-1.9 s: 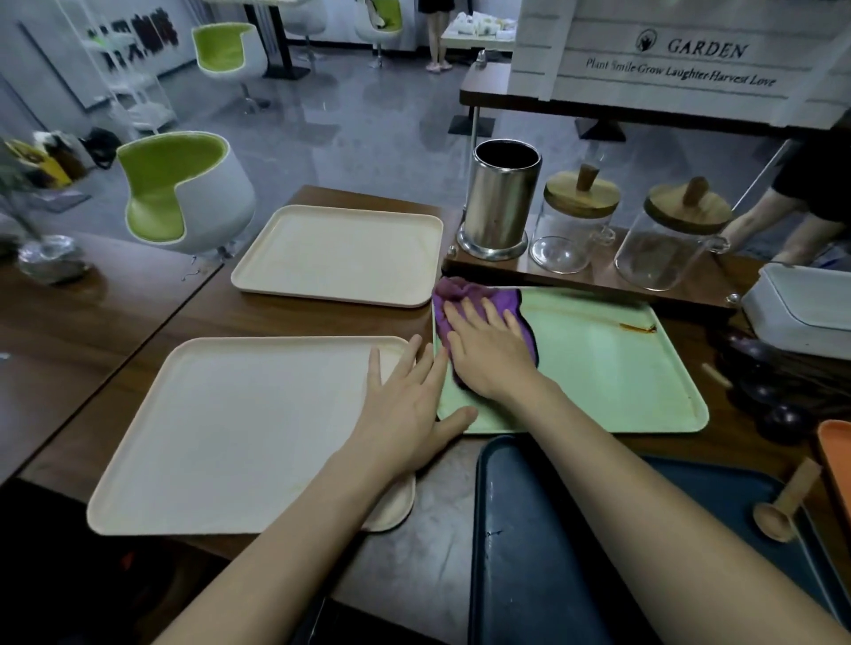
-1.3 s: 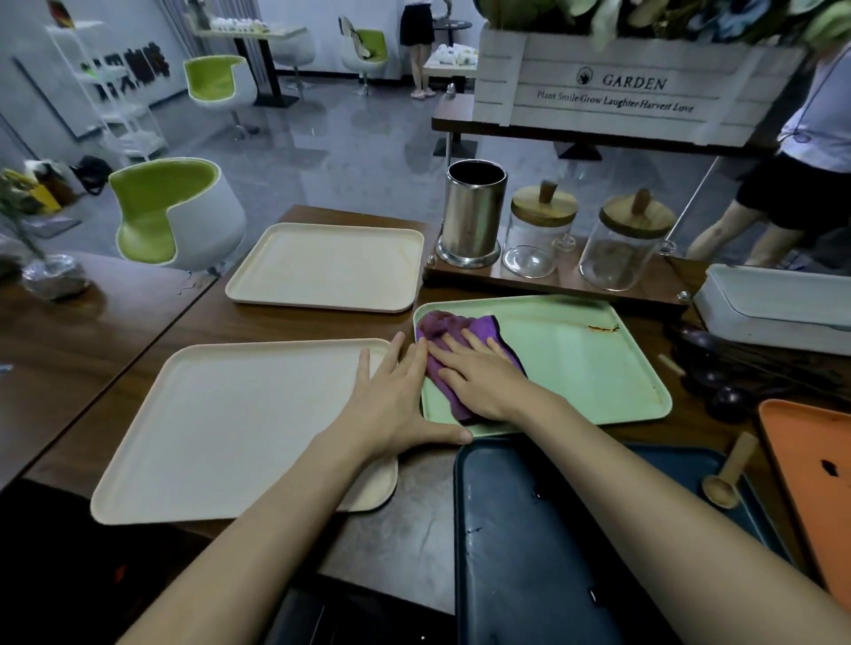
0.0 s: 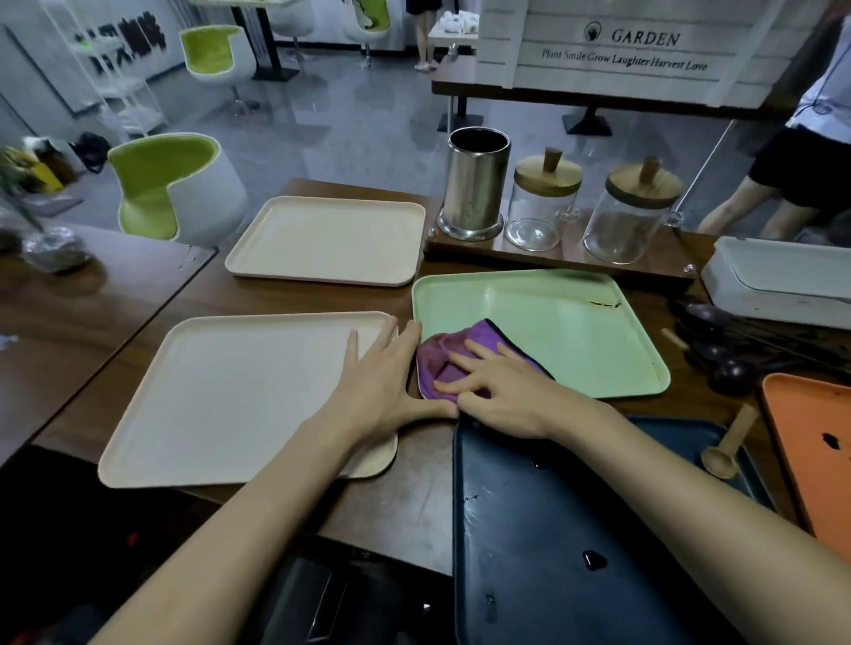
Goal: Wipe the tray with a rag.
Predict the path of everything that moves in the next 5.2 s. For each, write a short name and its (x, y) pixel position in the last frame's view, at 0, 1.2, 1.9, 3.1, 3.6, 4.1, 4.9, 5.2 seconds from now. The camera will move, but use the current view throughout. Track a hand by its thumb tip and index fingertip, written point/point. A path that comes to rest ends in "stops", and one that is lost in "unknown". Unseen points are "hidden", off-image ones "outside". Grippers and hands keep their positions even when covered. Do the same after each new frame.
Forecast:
purple rag: (463, 356) (460, 308) (504, 283) (465, 339) (504, 350) (470, 353) (470, 328) (470, 288)
left hand: (462, 406)/(420, 316) (448, 384)/(434, 326) (437, 371)/(439, 360) (444, 377)/(436, 314) (442, 380)/(430, 310) (442, 387)/(432, 316) (442, 374)/(416, 288) (440, 373)/(418, 283)
right hand: (456, 394)/(424, 382) (449, 330)/(431, 310) (481, 291)/(482, 276) (477, 361)/(442, 347) (520, 373)/(480, 369) (468, 380)/(452, 396) (445, 352)/(428, 335) (441, 303)/(434, 287)

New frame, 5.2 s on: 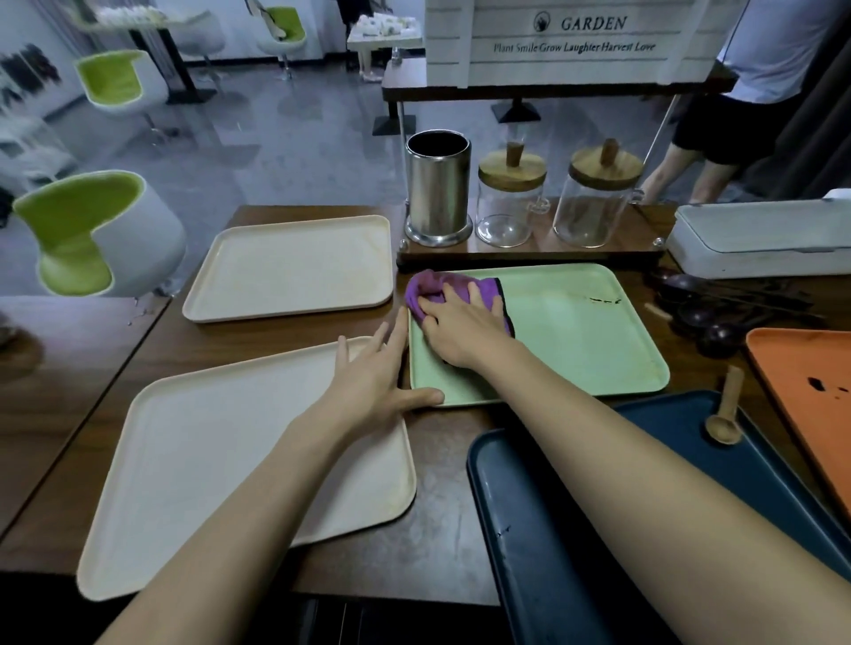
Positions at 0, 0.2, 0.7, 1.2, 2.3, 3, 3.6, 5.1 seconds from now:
purple rag: (455, 295) (454, 304) (442, 287) (574, 280) (584, 304) (593, 347) (603, 306) (581, 309)
left hand: (444, 390)/(402, 300) (444, 390)/(403, 302) (450, 391)/(427, 331) (448, 393)/(430, 340) (504, 373)/(461, 309) (502, 377)/(464, 310) (515, 374)/(465, 309) (498, 382)/(460, 310)
right hand: (428, 316)/(416, 300) (431, 329)/(415, 311) (427, 312)/(422, 295) (573, 288)/(576, 287) (567, 331)/(567, 298) (595, 312)/(577, 278) (602, 254)/(610, 254) (585, 321)/(579, 291)

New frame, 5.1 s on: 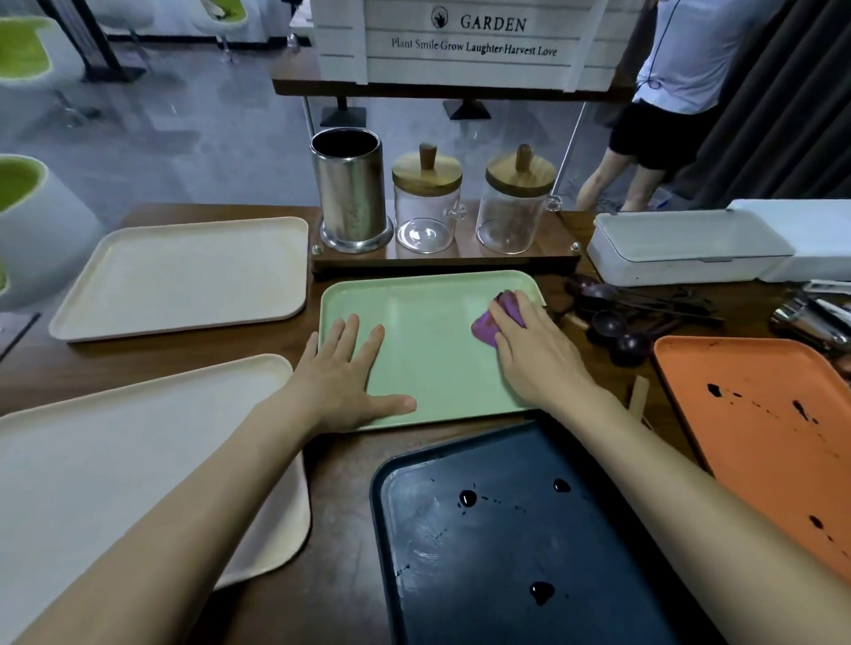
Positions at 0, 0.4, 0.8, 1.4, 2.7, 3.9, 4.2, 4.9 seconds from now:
purple rag: (500, 319) (496, 358) (455, 376) (444, 389) (531, 337) (463, 291) (371, 294) (456, 370)
left hand: (412, 400)/(378, 322) (412, 402)/(380, 322) (388, 384)/(379, 322) (388, 391)/(380, 327) (479, 412)/(469, 337) (372, 425)/(327, 325) (356, 441)/(334, 325) (350, 435)/(331, 337)
right hand: (503, 332)/(499, 301) (509, 374)/(492, 352) (474, 400)/(441, 377) (430, 414)/(427, 400) (481, 371)/(527, 340) (456, 305)/(468, 287) (356, 312)/(365, 300) (452, 394)/(453, 377)

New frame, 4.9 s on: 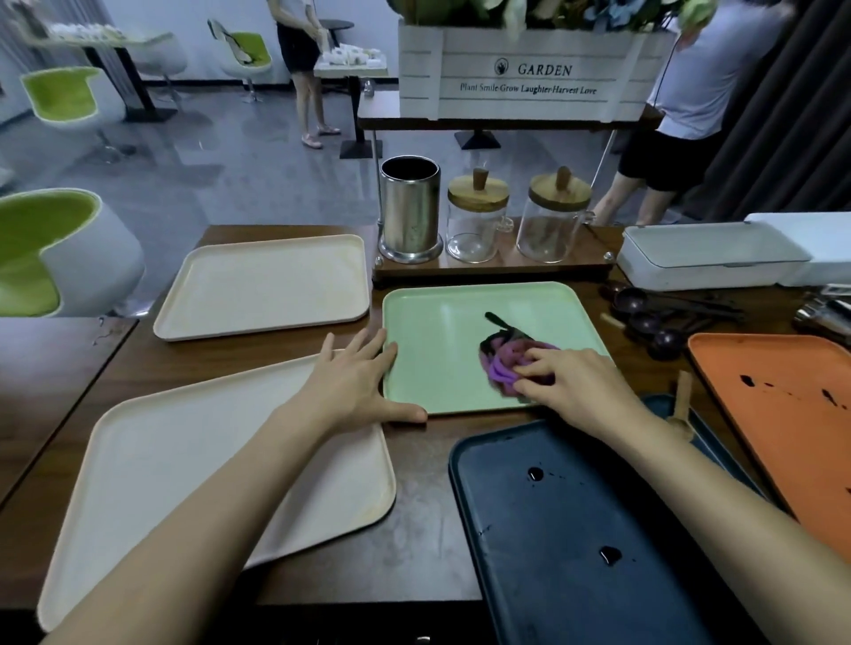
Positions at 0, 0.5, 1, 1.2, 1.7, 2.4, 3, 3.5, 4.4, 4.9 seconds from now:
purple rag: (513, 360) (450, 374) (440, 375) (445, 375) (491, 345) (482, 388) (573, 489) (501, 487) (469, 480) (541, 635)
dark blue tray: (612, 516) (612, 516) (612, 516) (612, 516) (612, 516) (612, 516) (622, 524) (646, 529) (630, 517) (638, 516)
left hand: (427, 413)/(396, 335) (442, 391)/(417, 337) (435, 373)/(423, 354) (425, 359)/(422, 357) (456, 311)/(450, 308) (439, 354)/(423, 352) (507, 546)/(467, 482) outside/(478, 541) outside/(466, 540) outside/(463, 540)
right hand: (512, 380)/(509, 367) (490, 358)/(477, 353) (457, 385)/(453, 348) (463, 389)/(469, 369) (496, 339)/(512, 342) (478, 385)/(478, 373) (588, 532)/(571, 477) (522, 502)/(496, 465) (479, 493)/(457, 473) outside/(513, 636)

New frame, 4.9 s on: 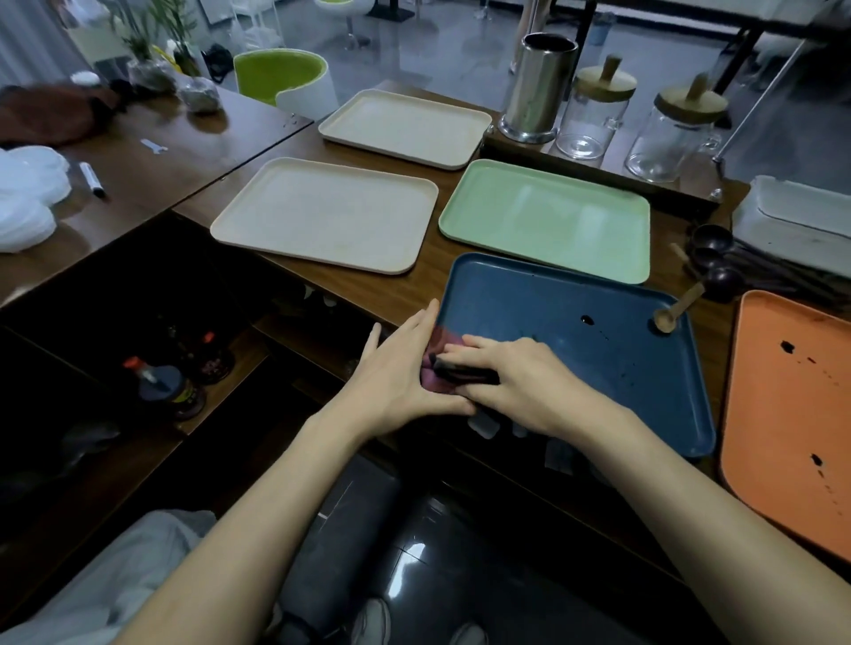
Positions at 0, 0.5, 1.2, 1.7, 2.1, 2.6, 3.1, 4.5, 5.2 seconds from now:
purple rag: (452, 364) (540, 383) (604, 338) (479, 320) (605, 316) (474, 279) (487, 272) (590, 292) (505, 273)
dark blue tray: (572, 346) (570, 345) (573, 349) (572, 349) (554, 346) stops
left hand: (480, 405)/(435, 296) (481, 407)/(445, 300) (479, 406)/(448, 304) (475, 361)/(454, 277) (475, 359)/(467, 276) (475, 352)/(464, 246) (472, 346)/(464, 258) (461, 349)/(467, 273) (461, 347)/(468, 272)
right hand: (459, 387)/(434, 355) (547, 406)/(520, 370) (608, 357)/(605, 322) (475, 335)/(491, 295) (605, 333)/(627, 305) (477, 295)/(477, 252) (488, 295)/(493, 261) (587, 305)/(601, 293) (503, 292)/(503, 255)

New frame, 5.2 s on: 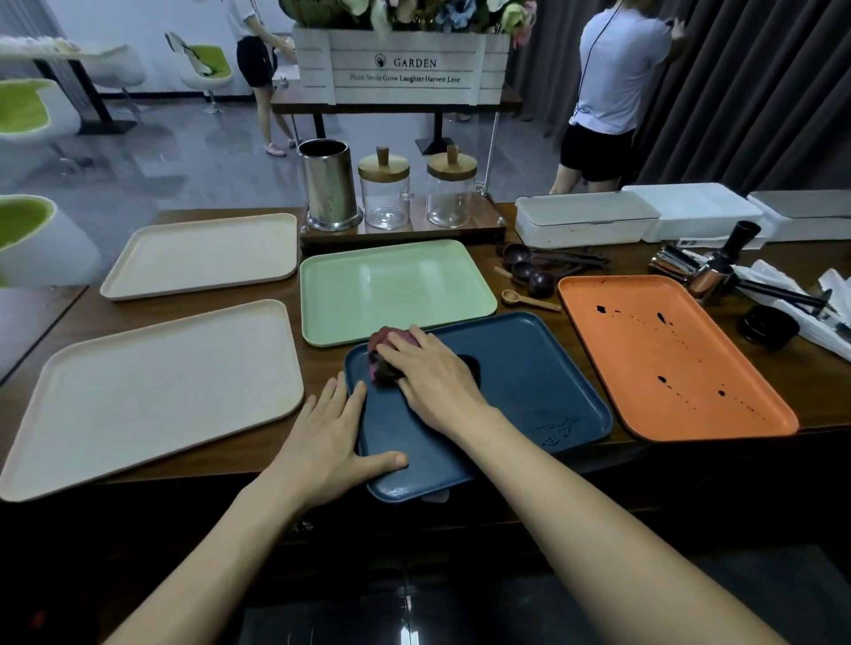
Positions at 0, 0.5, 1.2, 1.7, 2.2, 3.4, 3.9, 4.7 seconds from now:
purple rag: (394, 356) (499, 354) (532, 426) (452, 445) (529, 396) (449, 369) (398, 363) (389, 372)
left hand: (405, 454)/(360, 372) (409, 424)/(354, 371) (384, 403)/(348, 372) stops
right hand: (401, 374)/(383, 341) (501, 371)/(492, 338) (556, 452)/(529, 423) (454, 471)/(437, 439) (538, 408)/(530, 370) (464, 383)/(450, 346) (403, 380)/(392, 341) (397, 389)/(378, 357)

